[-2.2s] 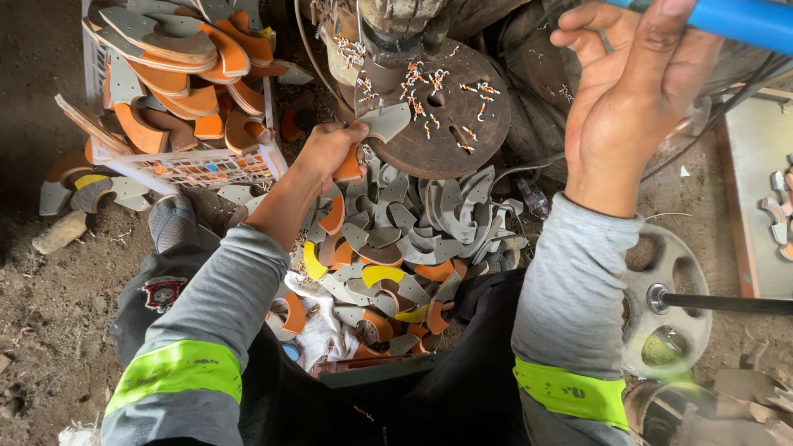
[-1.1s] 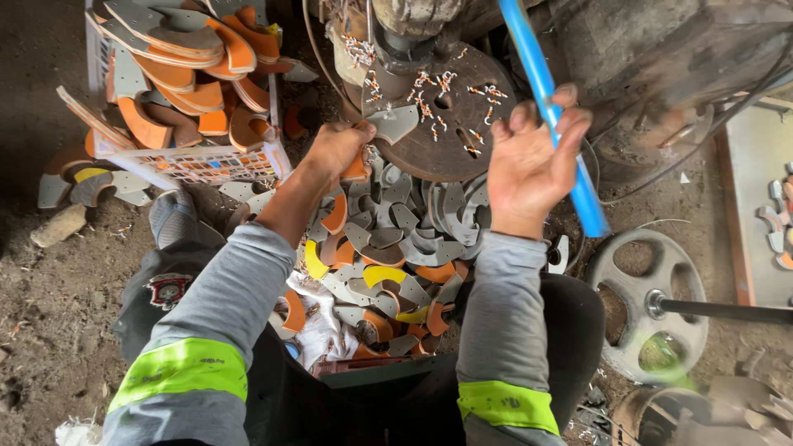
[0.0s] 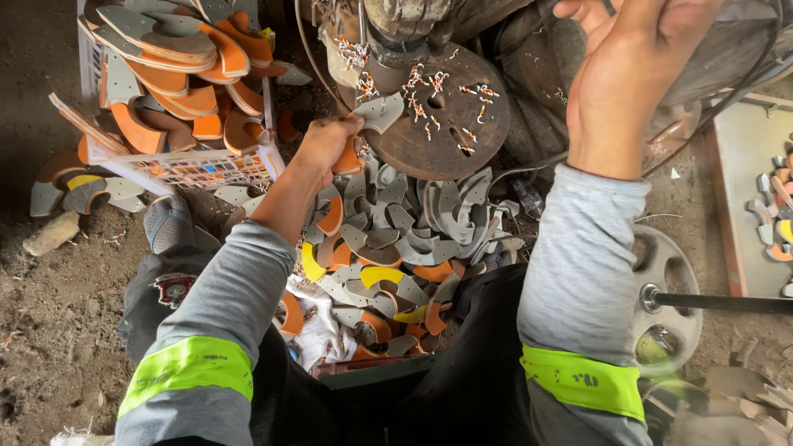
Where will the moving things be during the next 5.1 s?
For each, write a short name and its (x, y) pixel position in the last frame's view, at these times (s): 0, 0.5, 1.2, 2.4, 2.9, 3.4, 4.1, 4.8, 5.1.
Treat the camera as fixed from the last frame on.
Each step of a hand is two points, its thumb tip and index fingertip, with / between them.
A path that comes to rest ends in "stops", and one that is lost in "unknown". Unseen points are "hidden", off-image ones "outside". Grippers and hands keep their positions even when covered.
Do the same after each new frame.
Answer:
blue drill press lever handle: (647, 73) (732, 20) (689, 44) (504, 104) hidden hidden hidden (749, 66) (717, 53)
curved gray and orange piece: (361, 123) (361, 123) (363, 122) (367, 120) (367, 142) (355, 154) (339, 171) (339, 171) hidden
curved gray and orange piece: hidden hidden hidden hidden hidden hidden (277, 295) (360, 207) (372, 178)
left hand: (360, 118)/(363, 128) (363, 116)/(364, 129) (365, 115)/(368, 126) (368, 116)/(369, 123) (370, 140)/(374, 145) (321, 239)/(317, 233) (309, 310)/(289, 290) (358, 212)/(354, 221) (375, 183)/(373, 189)
right hand: outside (638, 3)/outside (627, 30)/outside (530, 126)/(516, 104) unknown

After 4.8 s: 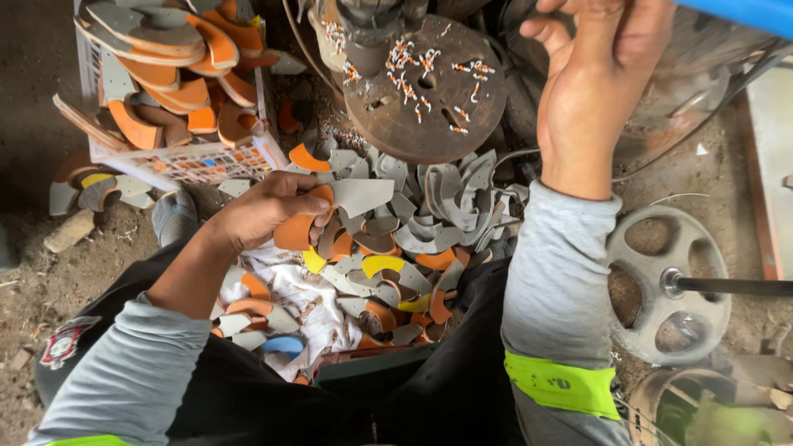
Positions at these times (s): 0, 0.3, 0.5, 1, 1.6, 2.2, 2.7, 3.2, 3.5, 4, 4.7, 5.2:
blue drill press lever handle: (743, 12) outside outside outside outside outside (626, 5) (541, 90) (494, 90) (646, 4) outside outside
curved gray and orange piece: (331, 201) (343, 170) (339, 151) (326, 138) (327, 135) (327, 134) (328, 135) (329, 134) (333, 135) (329, 130) (346, 124) (349, 124)
left hand: (327, 206)/(326, 216) (345, 175)/(346, 181) (341, 152)/(344, 161) (330, 133)/(334, 137) (330, 129)/(335, 131) (331, 129)/(335, 129) (332, 130)/(333, 126) (334, 130)/(331, 146) (337, 130)/(335, 145) (333, 127)/(332, 142) (348, 120)/(347, 130) (350, 121)/(350, 132)
right hand: outside outside outside outside outside outside outside (558, 69)/(536, 84) (521, 111)/(504, 98) outside outside outside

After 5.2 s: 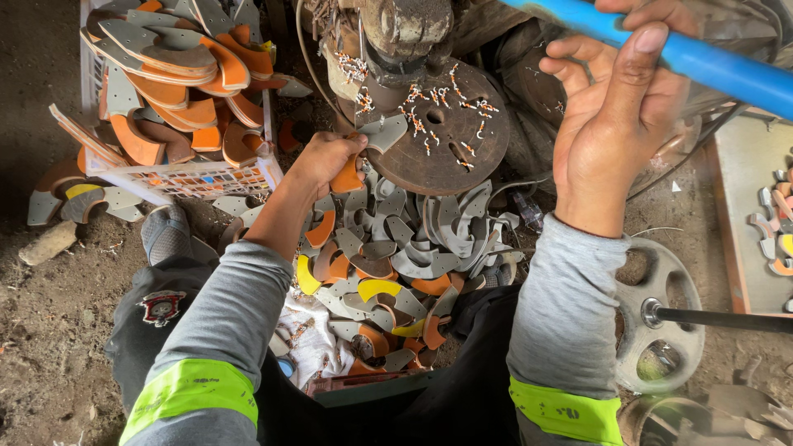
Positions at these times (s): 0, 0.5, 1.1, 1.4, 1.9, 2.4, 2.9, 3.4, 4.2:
blue drill press lever handle: (675, 52) (609, 120) (556, 132) (745, 55) (711, 86) hidden hidden hidden (735, 107)
curved gray and orange piece: (363, 144) (365, 144) (366, 145) (358, 205) (333, 224) (311, 218) hidden hidden hidden
left hand: (365, 141)/(363, 151) (366, 140)/(365, 152) (369, 137)/(368, 148) (364, 199)/(365, 206) (322, 226)/(331, 215) (305, 219)/(306, 216) (241, 254)/(236, 253) (241, 301)/(236, 300) (386, 362)/(389, 344)
right hand: (654, 40)/(625, 36) (609, 98)/(587, 103) (574, 126)/(561, 122) (638, 28)/(653, 25) (626, 50)/(630, 46) (622, 74)/(639, 108) (617, 79)/(624, 107) (610, 73)/(629, 79) (613, 61)/(614, 58)

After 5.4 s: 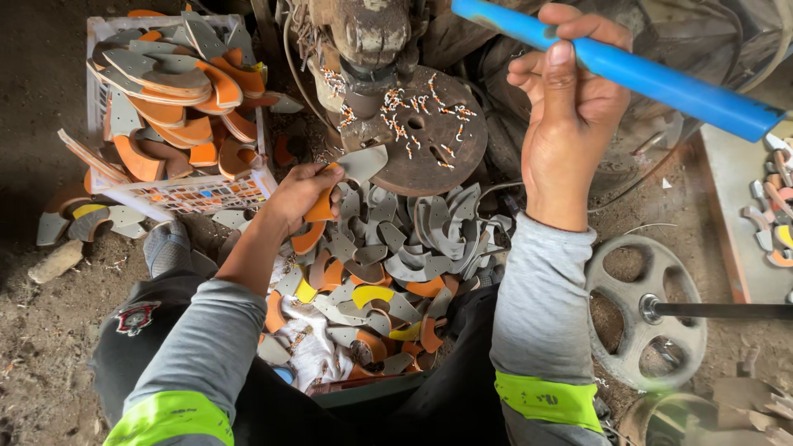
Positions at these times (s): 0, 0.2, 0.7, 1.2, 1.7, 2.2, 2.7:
blue drill press lever handle: (616, 67) (627, 37) (628, 8) (614, 32) (611, 48) (611, 58) (612, 44)
right hand: (560, 43)/(572, 33) (573, 23)/(580, 14) (604, 6)/outside (593, 23)/(597, 17) (584, 42)/(593, 34) (581, 45)/(591, 39) (587, 39)/(596, 31)

